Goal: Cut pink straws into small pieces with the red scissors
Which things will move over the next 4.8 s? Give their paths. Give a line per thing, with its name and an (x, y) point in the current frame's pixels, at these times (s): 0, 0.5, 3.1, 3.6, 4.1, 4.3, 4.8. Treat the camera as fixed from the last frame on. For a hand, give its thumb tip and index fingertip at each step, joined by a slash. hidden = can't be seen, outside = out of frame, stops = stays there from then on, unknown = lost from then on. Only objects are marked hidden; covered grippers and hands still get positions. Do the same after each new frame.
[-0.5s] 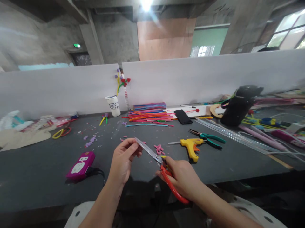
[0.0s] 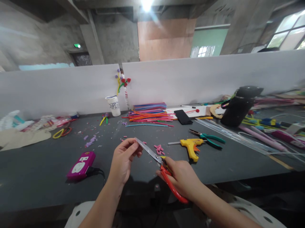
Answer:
red and yellow handled scissors: (161, 163) (168, 147) (173, 135) (175, 135) (178, 136) (171, 142) (166, 146)
small pink straw piece: (137, 141) (144, 144) hidden hidden hidden hidden hidden
left hand: (138, 144)/(138, 143) (144, 146)/(145, 149) (159, 157)/(164, 158) (196, 195)/(194, 169) (183, 211)/(186, 187) (153, 169)/(161, 165) (146, 143)/(148, 144)
right hand: (157, 170)/(166, 171) (163, 154)/(169, 158) (168, 142)/(166, 141) (172, 138)/(169, 143) (173, 138)/(174, 145) (169, 146)/(173, 146) (168, 149)/(171, 144)

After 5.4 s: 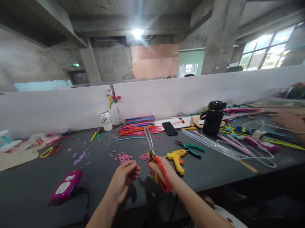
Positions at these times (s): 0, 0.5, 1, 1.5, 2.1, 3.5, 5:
red and yellow handled scissors: (153, 155) (152, 159) (151, 160) (150, 157) (144, 172) (144, 173) (150, 157)
small pink straw piece: (136, 165) (146, 171) (148, 172) (137, 161) (122, 154) (120, 153) (145, 173)
left hand: (137, 164)/(136, 166) (145, 171)/(147, 173) (145, 175)/(147, 172) (138, 164)/(138, 165) (122, 156)/(123, 155) (121, 157)/(123, 155) (145, 173)/(146, 175)
right hand: (148, 162)/(149, 166) (150, 169)/(150, 169) (150, 170)/(150, 171) (147, 171)/(146, 164) (142, 182)/(148, 176) (140, 183)/(149, 180) (145, 168)/(146, 170)

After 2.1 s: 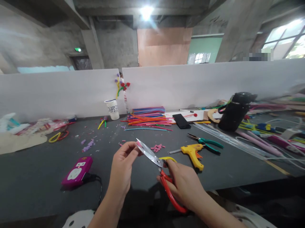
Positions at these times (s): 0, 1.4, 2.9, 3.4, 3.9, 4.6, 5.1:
red and yellow handled scissors: (160, 165) (160, 166) (169, 150) (163, 157) (161, 166) stops
small pink straw piece: (139, 144) (137, 144) (165, 167) (148, 150) (138, 145) stops
left hand: (139, 147)/(140, 146) (138, 148)/(140, 146) (165, 167)/(166, 170) (149, 153)/(149, 153) (140, 148)/(142, 147) (140, 149)/(141, 146) (138, 148)/(139, 145)
right hand: (160, 176)/(164, 169) (157, 177)/(165, 173) (164, 161)/(165, 163) (159, 171)/(164, 165) (161, 178)/(166, 171) (161, 176)/(166, 174) (158, 177)/(166, 175)

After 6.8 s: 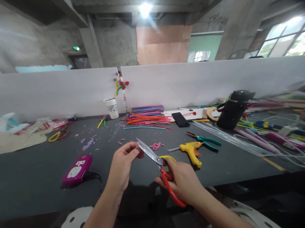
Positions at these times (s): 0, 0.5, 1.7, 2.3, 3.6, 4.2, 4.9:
red and yellow handled scissors: (160, 163) (161, 163) (160, 163) (160, 163) (165, 148) (159, 162) (160, 164)
small pink straw piece: (139, 145) (137, 144) (137, 143) (136, 143) (161, 164) (137, 145) (136, 143)
left hand: (141, 147)/(142, 148) (140, 146)/(142, 146) (138, 145)/(140, 146) (137, 145)/(139, 145) (161, 165)/(161, 166) (139, 147)/(140, 147) (138, 146)/(139, 146)
right hand: (159, 177)/(164, 168) (159, 176)/(167, 169) (160, 172)/(166, 168) (159, 172)/(166, 171) (162, 160)/(165, 162) (158, 176)/(164, 168) (159, 172)/(164, 169)

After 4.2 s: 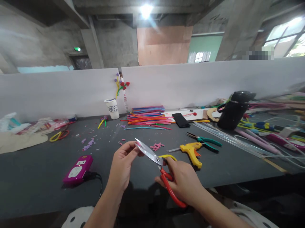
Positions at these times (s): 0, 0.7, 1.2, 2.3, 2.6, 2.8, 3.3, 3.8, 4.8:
red and yellow handled scissors: (160, 163) (160, 164) (160, 164) (168, 144) (170, 144) (169, 146) (165, 150) (160, 163) (160, 163)
small pink straw piece: (137, 145) (137, 143) (136, 143) (162, 163) (163, 167) (161, 164) (162, 166) (138, 145) (137, 145)
left hand: (139, 147)/(140, 147) (139, 146)/(140, 146) (138, 146)/(139, 146) (161, 163)/(163, 167) (164, 168)/(163, 171) (163, 166)/(163, 169) (162, 169)/(163, 168) (141, 148)/(142, 148) (138, 147)/(140, 146)
right hand: (159, 176)/(164, 168) (159, 172)/(165, 169) (160, 173)/(165, 171) (162, 156)/(162, 160) (165, 156)/(166, 159) (164, 157)/(165, 161) (162, 162)/(166, 164) (160, 174)/(164, 167) (158, 171)/(165, 168)

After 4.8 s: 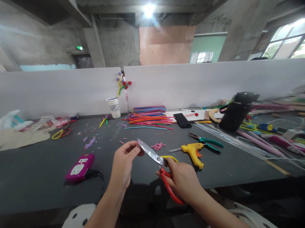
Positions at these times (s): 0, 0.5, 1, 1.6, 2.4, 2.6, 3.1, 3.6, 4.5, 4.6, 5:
red and yellow handled scissors: (161, 163) (161, 162) (167, 157) (168, 146) (175, 140) (172, 141) (169, 144) (166, 143) (165, 147) (166, 154) (162, 163)
small pink straw piece: (139, 144) (138, 143) (142, 144) (163, 164) hidden hidden hidden hidden hidden hidden hidden
small pink straw piece: hidden hidden hidden hidden hidden hidden hidden (160, 156) (156, 154) (149, 148) (143, 145)
left hand: (140, 147)/(142, 146) (140, 146)/(142, 145) (142, 146)/(144, 146) (164, 165)/(164, 168) (149, 149)/(151, 152) (133, 148)/(135, 148) (141, 147)/(142, 151) (160, 158)/(159, 162) (157, 156)/(157, 157) (151, 151)/(151, 151) (144, 148)/(144, 148)
right hand: (159, 171)/(166, 167) (159, 171)/(167, 169) (161, 164)/(169, 169) (164, 157)/(163, 158) (172, 145)/(172, 150) (170, 147)/(170, 151) (167, 149)/(169, 153) (161, 152)/(161, 155) (161, 158)/(163, 160) (159, 165)/(163, 161) (162, 174)/(167, 168)

